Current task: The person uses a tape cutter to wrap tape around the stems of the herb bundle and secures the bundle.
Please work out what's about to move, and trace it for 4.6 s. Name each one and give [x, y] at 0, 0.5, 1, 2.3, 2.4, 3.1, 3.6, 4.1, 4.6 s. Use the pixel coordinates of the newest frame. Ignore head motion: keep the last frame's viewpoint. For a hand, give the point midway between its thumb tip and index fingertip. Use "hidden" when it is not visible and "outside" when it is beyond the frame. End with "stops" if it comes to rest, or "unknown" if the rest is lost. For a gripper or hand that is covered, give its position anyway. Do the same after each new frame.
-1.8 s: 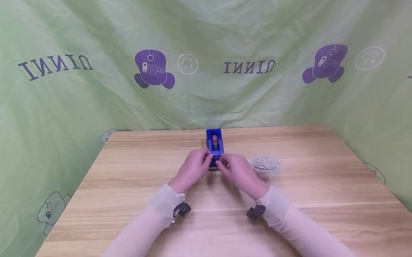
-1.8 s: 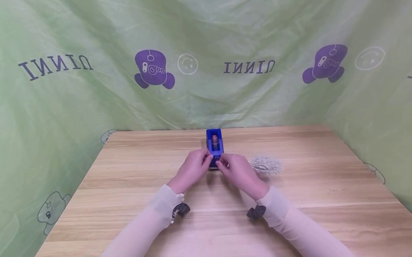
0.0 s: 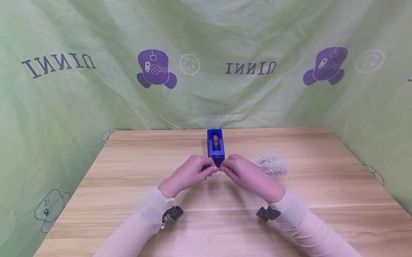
white and pink herb bundle: [239, 167] [240, 167] [241, 169] [241, 169] [241, 169] [241, 170] [239, 171] [237, 180] [235, 188]
left hand: [216, 172] [217, 172] [217, 173] [217, 173] [217, 174] [218, 175] [216, 175] [213, 184] [213, 192]
right hand: [222, 172] [222, 171] [222, 173] [222, 174] [222, 174] [220, 176] [222, 176] [231, 184] [231, 192]

